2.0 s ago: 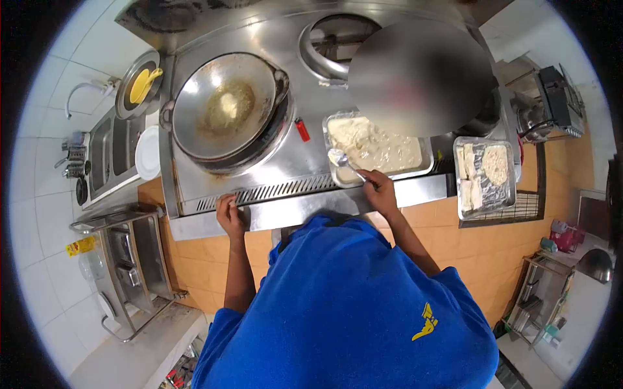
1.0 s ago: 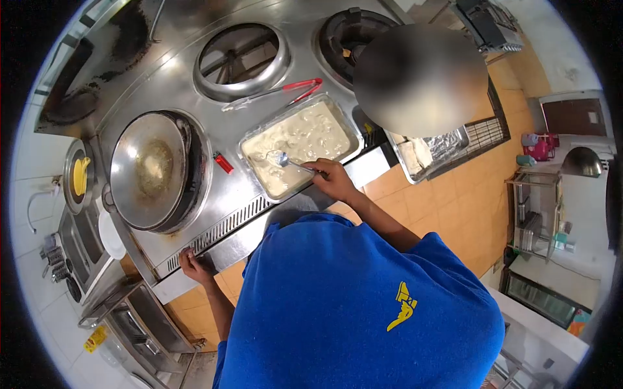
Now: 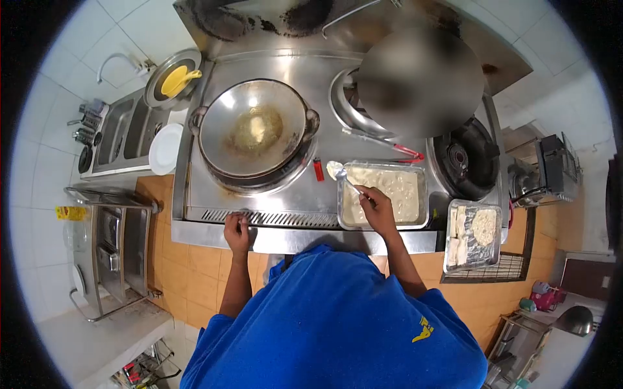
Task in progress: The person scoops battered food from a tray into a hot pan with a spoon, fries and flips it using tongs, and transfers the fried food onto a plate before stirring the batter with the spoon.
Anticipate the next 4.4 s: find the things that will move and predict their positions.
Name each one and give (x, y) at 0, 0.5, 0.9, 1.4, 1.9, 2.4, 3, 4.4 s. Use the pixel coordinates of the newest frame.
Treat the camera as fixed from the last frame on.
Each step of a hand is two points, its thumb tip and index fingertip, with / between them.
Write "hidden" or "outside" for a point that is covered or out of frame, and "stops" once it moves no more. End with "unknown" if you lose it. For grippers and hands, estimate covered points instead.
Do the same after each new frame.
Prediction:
metal spoon: (349, 183) (362, 194) (418, 212) (409, 210) (420, 207) stops
metal tongs with red handles: (386, 146) (386, 146) (386, 146) (386, 146) (386, 146) hidden hidden (436, 112)
right hand: (362, 197)/(357, 187) (374, 207)/(371, 199) (419, 224)/(421, 215) (411, 222)/(412, 215) (420, 218)/(423, 211) (422, 219)/(424, 211) (418, 221)/(424, 210) (448, 134)/(449, 124)

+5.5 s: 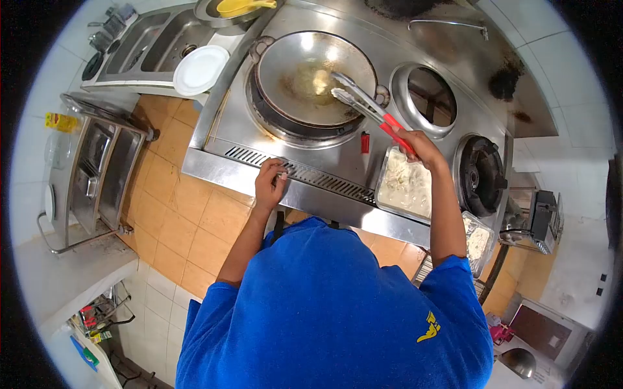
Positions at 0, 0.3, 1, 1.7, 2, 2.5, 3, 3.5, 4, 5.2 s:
metal tongs with red handles: (373, 111) (362, 107) (355, 102) (340, 91) (334, 83) (349, 72) (328, 69) (348, 81) (359, 96) (406, 123)
battered fritter piece: (320, 82) (320, 82) (314, 76) (305, 76) (297, 73) (296, 68) (296, 66) (307, 74) stops
left hand: (285, 174)/(285, 170) (283, 175)/(284, 172) (282, 174)/(285, 170) (281, 175)/(283, 171) (276, 176)/(282, 171) (274, 177)/(282, 171) (274, 175)/(280, 170) (273, 174)/(279, 168) (268, 169)/(276, 170) (239, 168)/(249, 170)
right hand: (396, 129)/(398, 146) (384, 121)/(388, 138) (375, 119)/(382, 131) (361, 112)/(373, 126) (353, 103)/(367, 120) (369, 96)/(382, 116) (346, 84)/(361, 103) (375, 95)/(382, 115) (380, 116)/(387, 137) (417, 164)/(406, 177)

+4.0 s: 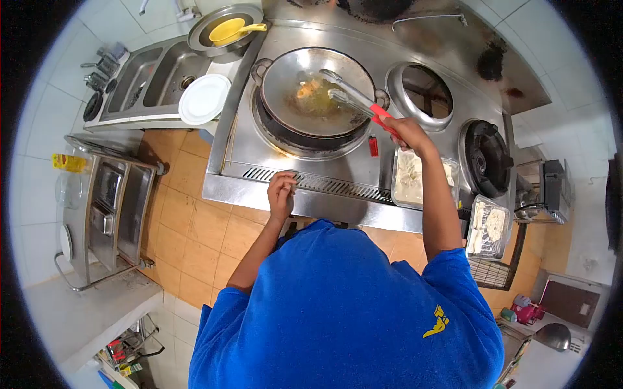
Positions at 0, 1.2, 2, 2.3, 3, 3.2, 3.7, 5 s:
metal tongs with red handles: (361, 102) (404, 119) (455, 144) (460, 134) (415, 124) (401, 131) (375, 125) (339, 111)
left hand: (287, 184)/(294, 183) (259, 187)/(268, 187) (261, 186)/(268, 187) (260, 187)/(267, 186) (256, 182)/(266, 182) (258, 183)/(269, 184) (242, 177)/(253, 180) (232, 175)/(239, 183)
right hand: (383, 117)/(392, 136) (425, 155)/(416, 170) (461, 182)/(455, 190) (468, 172)/(464, 180) (423, 165)/(423, 172) (408, 174)/(408, 183) (387, 169)/(388, 180) (360, 135)/(362, 152)

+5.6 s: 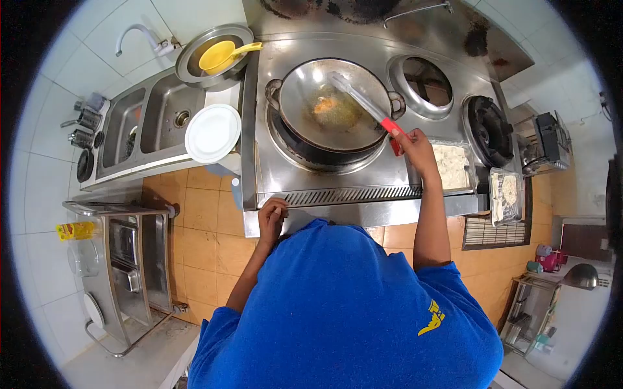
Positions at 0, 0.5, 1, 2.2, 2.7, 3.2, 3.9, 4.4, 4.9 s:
metal tongs with red handles: (372, 109) (381, 106) (379, 107) (363, 105) (406, 127) (364, 109) (357, 107) (350, 87) (373, 92)
battered fritter piece: (325, 105) (325, 105) (325, 105) (316, 106) (317, 106) (319, 108) (316, 104) (306, 91) (324, 99)
right hand: (394, 131)/(406, 139) (400, 132)/(420, 122) (402, 134)/(415, 122) (400, 132)/(405, 117) (425, 158)/(439, 147) (391, 125)/(402, 108) (390, 125)/(393, 106) (386, 110)/(389, 90) (401, 113)/(405, 96)

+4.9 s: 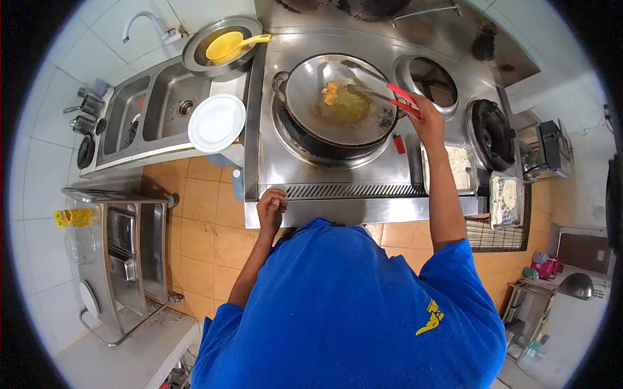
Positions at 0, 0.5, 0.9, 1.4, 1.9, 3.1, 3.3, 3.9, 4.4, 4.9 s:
metal tongs with red handles: (380, 88) (358, 92) (353, 87) (364, 87) (365, 101) (376, 94) (376, 103) (393, 112) (384, 105) (375, 92)
battered fritter piece: (331, 92) (314, 90) (310, 87) (326, 97) (328, 96) (336, 93) (334, 99) (333, 97) stops
right hand: (406, 111)/(412, 94) (391, 113)/(394, 95) (386, 108)/(389, 89) (392, 109)/(399, 91) (395, 121)/(398, 103) (400, 114)/(407, 95) (402, 122)/(409, 103) (418, 135)/(430, 120) (404, 121)/(414, 105) (401, 100)/(409, 91)

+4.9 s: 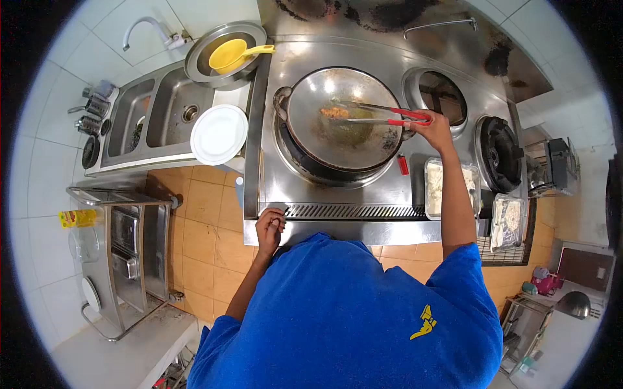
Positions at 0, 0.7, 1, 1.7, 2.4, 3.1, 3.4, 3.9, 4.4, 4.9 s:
metal tongs with red handles: (380, 114) (382, 121) (381, 122) (377, 127) (382, 140) (391, 136) (385, 137) (373, 135) (376, 132) (362, 136)
battered fritter piece: (335, 113) (335, 113) (335, 113) (338, 112) (338, 124) (340, 125) (340, 125) (331, 124) (333, 115) (336, 111)
right hand: (407, 125)/(416, 113) (410, 136)/(412, 118) (409, 140)/(413, 125) (405, 146)/(411, 139) (409, 162)/(411, 175) (420, 155)/(422, 170) (413, 153)/(418, 166) (403, 143)/(409, 160) (399, 144)/(416, 151) (374, 158)/(386, 160)

